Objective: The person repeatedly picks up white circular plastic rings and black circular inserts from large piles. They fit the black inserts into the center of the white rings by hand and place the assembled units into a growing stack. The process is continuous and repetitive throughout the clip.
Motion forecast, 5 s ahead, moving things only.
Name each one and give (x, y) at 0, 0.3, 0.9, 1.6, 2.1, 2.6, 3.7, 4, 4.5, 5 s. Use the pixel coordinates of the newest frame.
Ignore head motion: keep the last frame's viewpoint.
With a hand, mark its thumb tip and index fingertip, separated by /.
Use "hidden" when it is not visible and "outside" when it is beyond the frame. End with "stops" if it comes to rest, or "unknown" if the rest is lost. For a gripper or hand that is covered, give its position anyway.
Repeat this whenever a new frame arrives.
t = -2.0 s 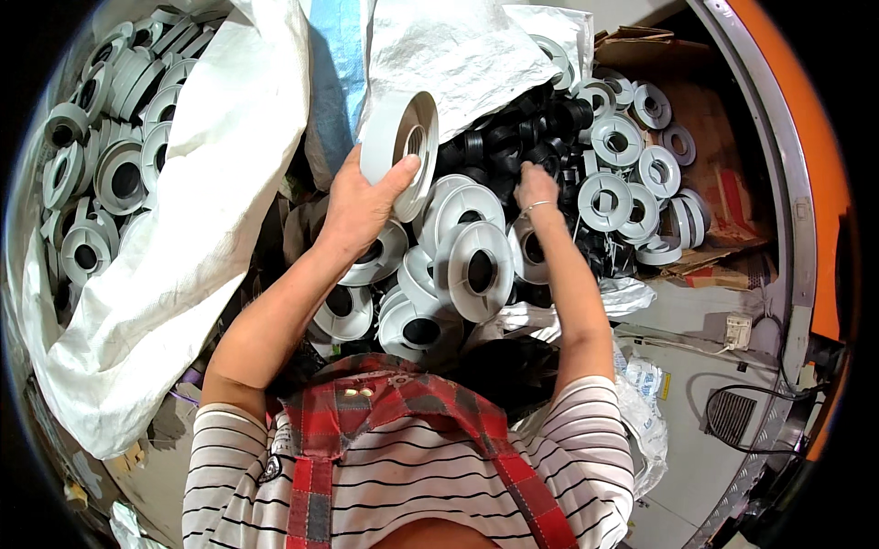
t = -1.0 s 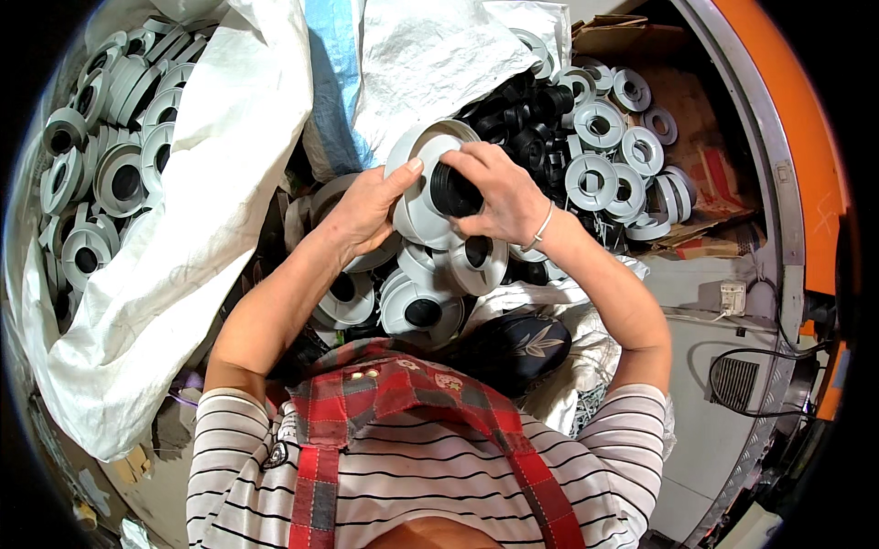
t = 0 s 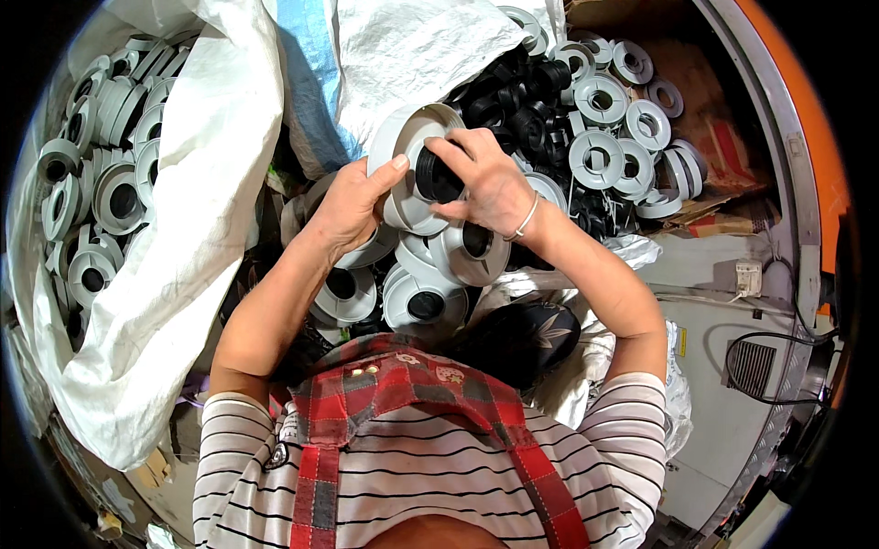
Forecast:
light grey plastic ring: (416, 167) (401, 147) (388, 190) (388, 190) (388, 190) (388, 190) (406, 285) (89, 213) hidden hidden
light grey plastic ring: (541, 203) (541, 203) (513, 150) (395, 135) (384, 176) (346, 163) (447, 227) hidden hidden hidden
black threaded insert: hidden hidden hidden (447, 138) (444, 169) (388, 144) (509, 186) hidden hidden hidden
grey rings with black inserts: (350, 231) (350, 231) (350, 231) (350, 231) (350, 231) (350, 231) (350, 231) (350, 231) (344, 260) (375, 239)
grey rings with black inserts: hidden hidden hidden (451, 258) (451, 258) (451, 258) (451, 258) (451, 258) (451, 258) (477, 252)
left hand: (404, 158)/(417, 164) (416, 189)/(401, 156) (436, 165)/(434, 155) (404, 142)/(417, 143) (406, 163)/(423, 159) (363, 148)/(376, 151) (408, 155)/(459, 160) unknown
right hand: (434, 208)/(436, 137) (483, 162)/(509, 157) (526, 147)/(543, 128) (443, 162)/(458, 114) (444, 179)/(457, 182) (506, 137)/(495, 161) (529, 187)/(530, 156) unknown

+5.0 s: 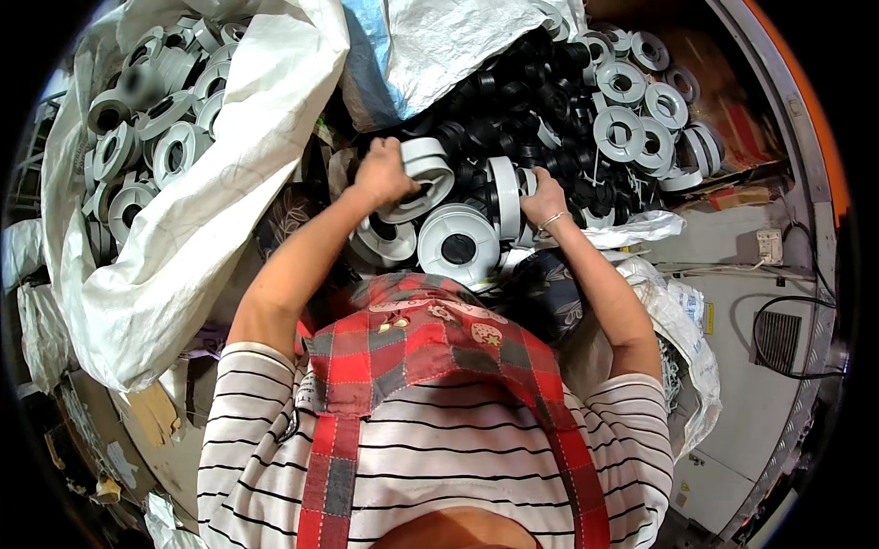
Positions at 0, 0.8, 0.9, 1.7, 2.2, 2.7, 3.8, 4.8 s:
grey ring with black insert: (385, 233) (385, 233) (385, 233) (366, 171) (110, 97) hidden hidden hidden
grey ring with black insert: (459, 247) (459, 247) (459, 247) (482, 213) (190, 28) hidden hidden hidden
light grey plastic ring: (619, 135) (619, 135) (619, 135) (619, 135) (619, 135) (620, 128) (522, 144) (488, 232)
light grey plastic ring: hidden hidden hidden hidden (661, 141) (661, 141) (586, 130) (541, 146)

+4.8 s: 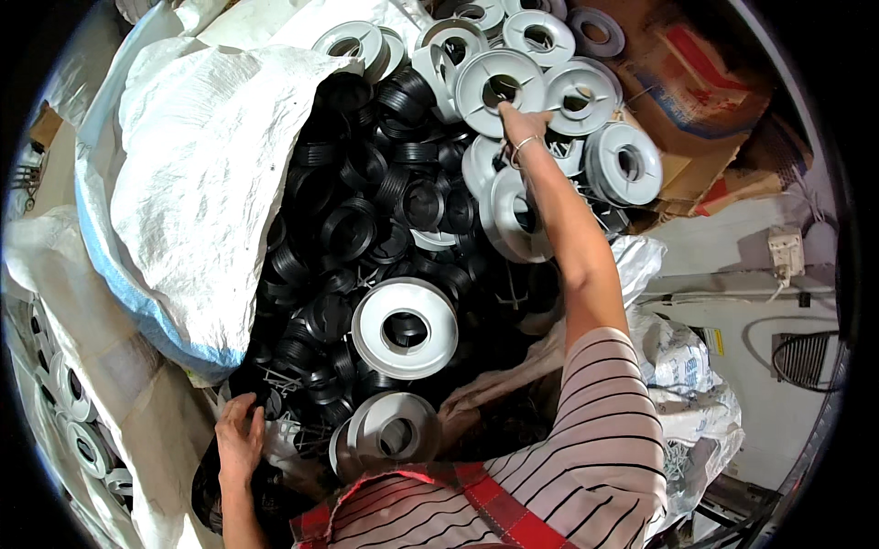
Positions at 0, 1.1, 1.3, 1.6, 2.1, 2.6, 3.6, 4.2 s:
light grey plastic ring: (500, 92) (280, 385) (280, 385) (280, 385) (280, 385) (280, 385) (280, 385) hidden
light grey plastic ring: hidden (505, 99) (467, 134) (376, 306) (351, 405) (351, 405) (351, 405) hidden
light grey plastic ring: hidden hidden hidden (409, 101) (413, 106) (323, 332) (323, 332) hidden
light grey plastic ring: hidden hidden hidden (470, 61) (448, 80) (432, 247) (419, 214) hidden
light grey plastic ring: (625, 163) (625, 163) (625, 163) (625, 163) (625, 163) (625, 163) (533, 246) hidden
white woven sack with blue stripe: (192, 185) (192, 185) (192, 185) (192, 185) (192, 185) (192, 185) (192, 185) (167, 188)
left hand: (256, 412)/(252, 400) (253, 411)/(248, 398) (257, 411)/(252, 398) (250, 410)/(242, 395) (259, 417)/(253, 401) (251, 409)/(246, 394) (259, 416)/(251, 400) (249, 380)/(215, 351)
right hand: (500, 103)/(536, 113) (518, 110)/(548, 107) (479, 143)/(496, 122) (394, 279)/(382, 238) (416, 91)/(435, 71) (487, 206)/(487, 198) (504, 265)/(517, 198) (273, 85)/(311, 86)

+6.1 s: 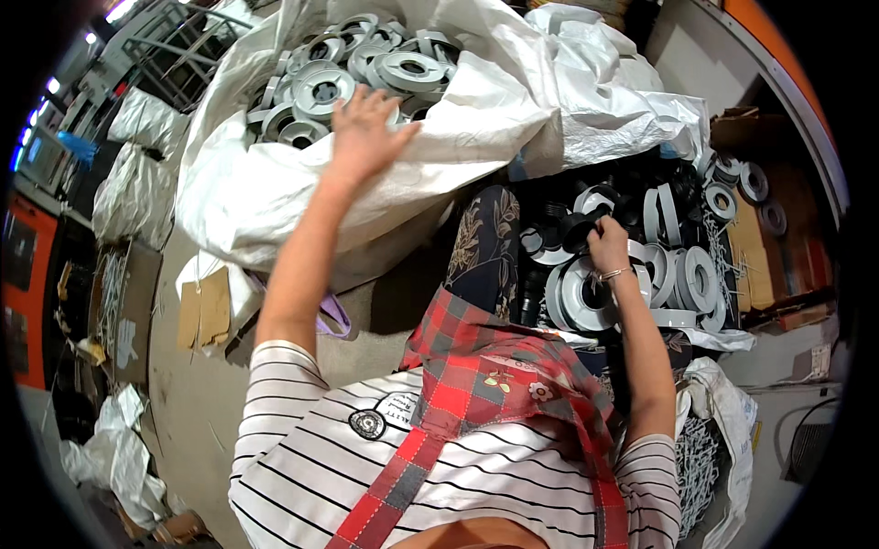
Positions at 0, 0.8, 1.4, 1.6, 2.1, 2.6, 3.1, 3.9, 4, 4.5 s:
light grey plastic ring: (593, 206) (593, 206) (600, 197) (621, 180) (588, 213) (577, 225) (568, 239) (556, 222) stops
black threaded insert: (581, 231) (620, 255) (624, 250) (639, 245) (597, 226) (585, 238) (577, 250) (572, 231) stops
left hand: (417, 128)/(396, 104) (548, 219)/(546, 217) (599, 209)/(589, 203) (613, 202)/(607, 169) (584, 205)/(584, 213) (574, 213)/(575, 225) (562, 223)/(564, 235) (552, 213)/(556, 221) (552, 223)/(554, 225) (553, 243)/(550, 233)
right hand: (592, 230)/(597, 229) (632, 257)/(635, 239) (617, 258)/(641, 240) (626, 254)/(650, 238) (587, 243)/(609, 208) (576, 260)/(590, 216) (577, 278)/(571, 234) (567, 250)/(585, 213) (565, 253)/(582, 217) (575, 238)/(568, 259)

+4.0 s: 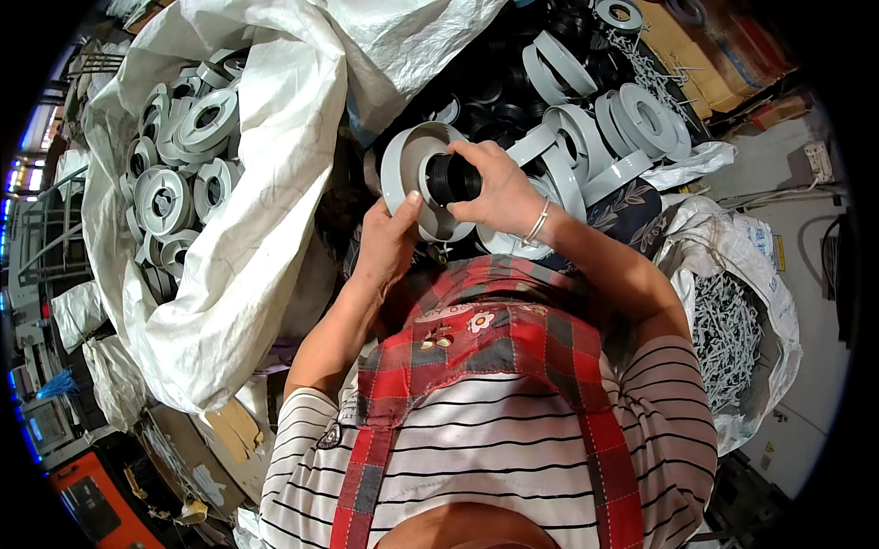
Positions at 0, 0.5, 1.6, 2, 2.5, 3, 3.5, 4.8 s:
light grey plastic ring: (426, 180) (430, 174) (431, 195) (146, 101) hidden hidden hidden hidden
black threaded insert: (452, 178) (454, 176) (454, 196) (136, 109) hidden hidden hidden hidden
light grey plastic ring: (530, 147) (530, 147) (530, 147) (530, 147) (513, 157) (450, 134) (456, 178) (440, 168)
black threaded insert: hidden hidden hidden hidden (498, 129) (503, 113) (473, 179) (467, 165)
left hand: (415, 192)/(427, 181) (431, 213)/(428, 193) (418, 210)/(428, 201) (235, 146)/(161, 126) (483, 149)/(514, 178) (450, 138)/(447, 126) (432, 173)/(449, 174) (445, 193)/(444, 176)
right hand: (458, 205)/(454, 150) (453, 190)/(469, 202) (457, 220)/(450, 163) (475, 146)/(481, 134) (502, 121)/(516, 116) (511, 143)/(521, 138) (487, 205)/(460, 153) (459, 182)/(480, 182)

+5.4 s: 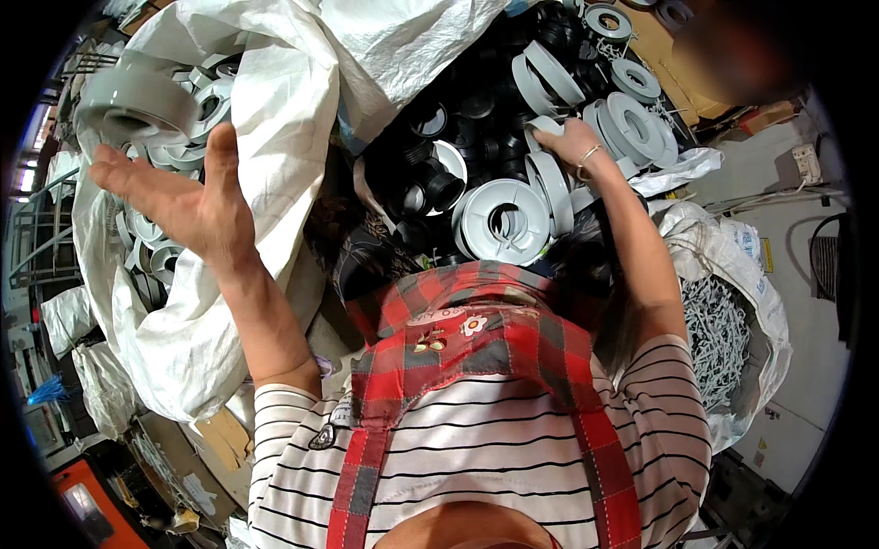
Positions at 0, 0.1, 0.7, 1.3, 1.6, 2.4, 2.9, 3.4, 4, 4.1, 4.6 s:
light grey plastic ring: (140, 103) (138, 130) hidden hidden hidden hidden hidden hidden hidden hidden hidden
light grey plastic ring: (547, 135) (540, 135) (400, 176) (428, 172) (432, 190) (113, 94) hidden hidden hidden hidden hidden
black threaded insert: hidden hidden hidden (450, 170) (453, 189) (108, 93) hidden hidden hidden hidden hidden
light grey plastic ring: (554, 73) (554, 73) (554, 73) (554, 73) (554, 73) (548, 68) (440, 161) (398, 167) (431, 187) (429, 180) (406, 170)
black threaded insert: hidden hidden hidden hidden hidden hidden hidden (463, 133) (450, 188) (452, 177) (433, 168)
left hand: (252, 123)/(146, 122) (325, 142)/(255, 104) (382, 174)/(390, 175) (407, 167)/(424, 164) (407, 170)/(429, 176) (184, 145)/(129, 139) (394, 175)/(405, 168) (382, 172)/(392, 166) (406, 178)/(427, 179) (415, 181)/(428, 176) (417, 195)/(418, 185)
right hand: (531, 136)/(553, 120) (532, 148)/(549, 136) (483, 119)/(460, 86) (457, 199)/(432, 144) (464, 211)/(434, 164) (538, 76)/(561, 62) (463, 103)/(471, 120) (472, 122)/(471, 114) (466, 211)/(435, 160) (450, 204)/(447, 158) (454, 190)/(461, 170)

